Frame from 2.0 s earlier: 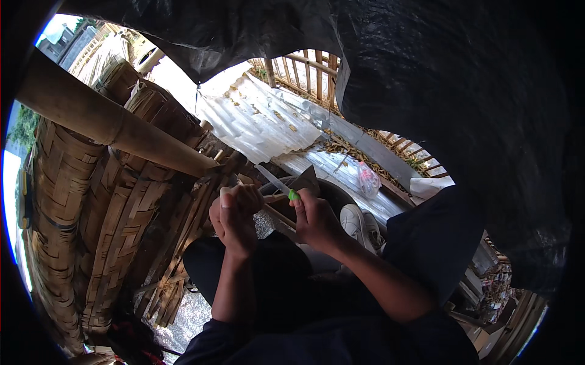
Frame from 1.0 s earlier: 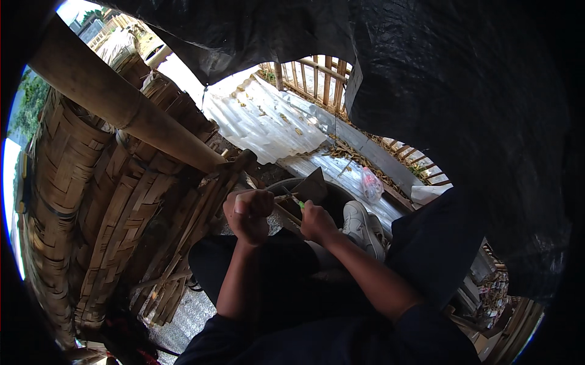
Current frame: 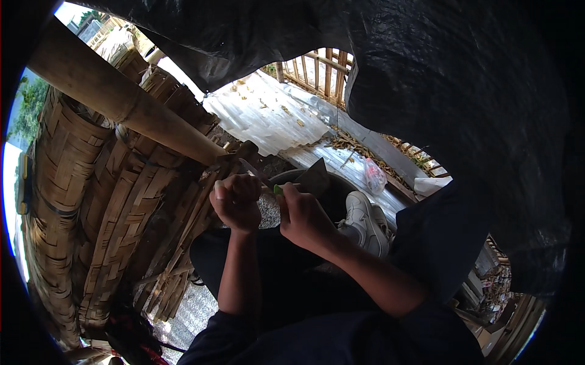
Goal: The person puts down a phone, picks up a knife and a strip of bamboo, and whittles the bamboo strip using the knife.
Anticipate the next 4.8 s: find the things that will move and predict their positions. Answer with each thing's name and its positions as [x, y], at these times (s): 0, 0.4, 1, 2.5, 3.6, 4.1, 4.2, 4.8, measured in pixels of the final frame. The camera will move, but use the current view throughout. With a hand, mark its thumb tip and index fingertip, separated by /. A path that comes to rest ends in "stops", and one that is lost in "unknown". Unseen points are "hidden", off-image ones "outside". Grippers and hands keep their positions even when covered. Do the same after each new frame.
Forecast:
knife with green handle: [272, 187] [268, 189] [282, 187] [274, 187] [284, 182] [282, 185] [292, 181] [312, 184]
thin bamboo strip: [264, 190] [262, 187] [267, 185] [258, 187] [276, 182] stops
left hand: [212, 183]/[237, 202] [211, 186]/[236, 204] [218, 188]/[241, 204] [204, 184]/[229, 204] [230, 184]/[255, 201] [227, 192]/[251, 206] [222, 188]/[247, 202] [220, 185]/[244, 199]
right hand: [282, 200]/[287, 199] [278, 204]/[283, 201] [288, 200]/[293, 200] [278, 200]/[285, 198] [288, 187]/[291, 193] [283, 192]/[289, 196] [294, 192]/[300, 194] [311, 185]/[315, 190]

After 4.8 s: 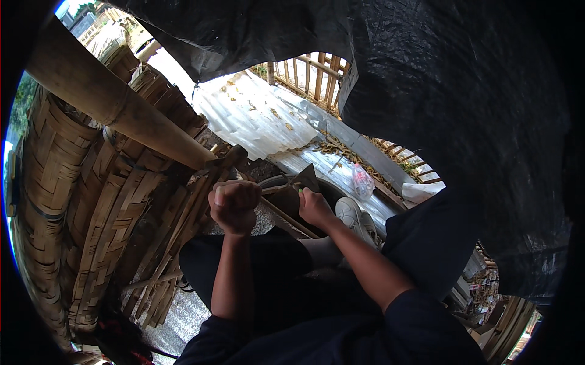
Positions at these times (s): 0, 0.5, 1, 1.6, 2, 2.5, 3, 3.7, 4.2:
knife with green handle: [300, 190] [266, 175] [289, 175] [250, 185] [252, 184] [248, 179] [259, 182] [252, 180] [276, 179]
thin bamboo strip: [265, 191] [244, 172] [255, 177] [247, 185] [256, 178] [249, 181] [247, 181] [251, 184] [259, 183]
left hand: [209, 197]/[234, 210] [194, 167]/[218, 186] [215, 161]/[231, 181] [191, 174]/[215, 193] [199, 172]/[218, 194] [188, 178]/[208, 195] [184, 176]/[205, 192] [193, 173]/[221, 193] [204, 169]/[229, 189]
right hand: [299, 192]/[303, 196] [272, 181]/[278, 184] [291, 174]/[297, 180] [254, 194]/[260, 196] [252, 195]/[260, 195] [251, 188]/[258, 192] [264, 190]/[269, 193] [255, 190]/[262, 188] [279, 186]/[285, 189]

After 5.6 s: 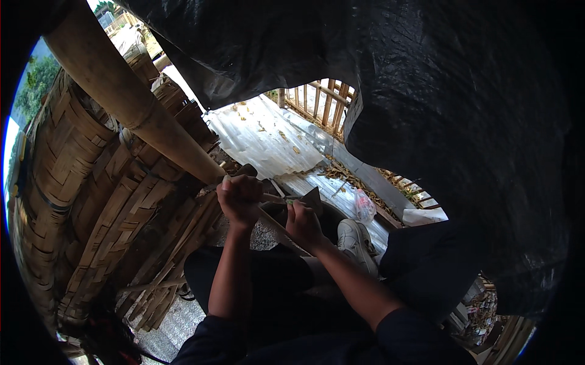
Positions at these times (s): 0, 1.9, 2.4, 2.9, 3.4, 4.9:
knife with green handle: [287, 200] [287, 198] [293, 202] [290, 203] [303, 205] [279, 196]
left hand: [224, 178]/[237, 200] [223, 179]/[239, 201] [221, 178]/[238, 199] [207, 174]/[224, 194] [226, 182]/[242, 203] [219, 180]/[236, 200]

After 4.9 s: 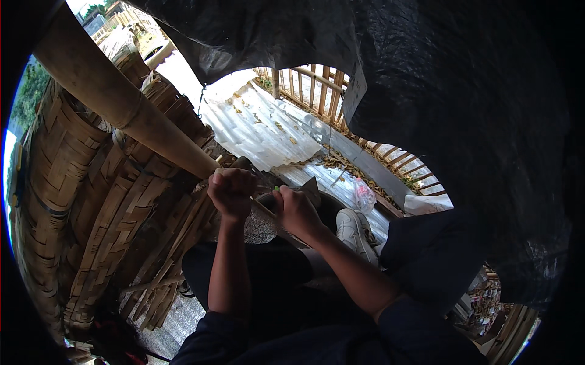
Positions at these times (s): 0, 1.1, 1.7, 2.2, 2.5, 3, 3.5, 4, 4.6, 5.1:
knife with green handle: [274, 187] [291, 191] [294, 195] [293, 192] [260, 187] [250, 184] [256, 186] [291, 195] [268, 190] [288, 193]
left hand: [209, 173]/[228, 193] [205, 167]/[226, 189] [200, 164]/[221, 187] [199, 165]/[221, 188] [188, 174]/[215, 192] [172, 179]/[202, 194] [187, 173]/[206, 191] [187, 173]/[206, 189] [176, 173]/[196, 185] [187, 170]/[205, 186]
right hand: [275, 192]/[281, 201] [288, 194]/[292, 200] [293, 196]/[296, 201] [289, 194]/[292, 200] [267, 189]/[268, 196] [255, 191]/[257, 198] [265, 189]/[267, 197] [290, 192]/[291, 201] [270, 191]/[271, 197] [285, 196]/[288, 202]

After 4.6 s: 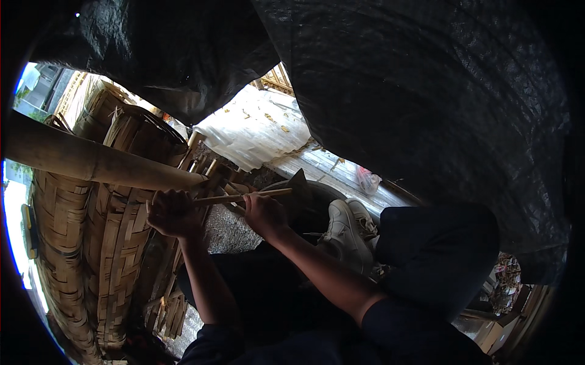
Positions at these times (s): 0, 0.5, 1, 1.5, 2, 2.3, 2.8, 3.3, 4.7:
knife with green handle: [245, 196] [270, 194] [293, 198] [286, 195] [257, 192] [250, 193] [242, 198] [245, 192] [256, 193]
left hand: [146, 203]/[165, 211] [151, 200]/[171, 211] [150, 199]/[170, 207] [154, 199]/[175, 209] [152, 199]/[172, 209] [151, 198]/[172, 210] [148, 204]/[169, 216] [156, 203]/[179, 213] [152, 200]/[172, 212]
right hand: [246, 197]/[251, 202] [267, 198]/[273, 202] [286, 198]/[290, 202] [280, 200]/[285, 203] [260, 198]/[263, 199] [257, 198]/[263, 200] [244, 200]/[251, 202] [243, 198]/[250, 200] [257, 203]/[260, 200]

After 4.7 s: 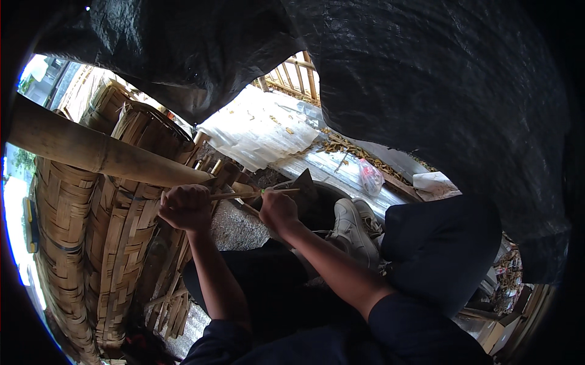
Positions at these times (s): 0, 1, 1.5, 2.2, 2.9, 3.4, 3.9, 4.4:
knife with green handle: [262, 192] [261, 192] [261, 191] [265, 191] [303, 197] [303, 197] [301, 198] [265, 196]
right hand: [263, 201]/[266, 199] [266, 201]/[269, 203] [266, 197]/[271, 198] [273, 205]/[276, 202] [298, 205]/[301, 202] [299, 206]/[304, 203] [296, 209]/[300, 204] [265, 204]/[269, 202]

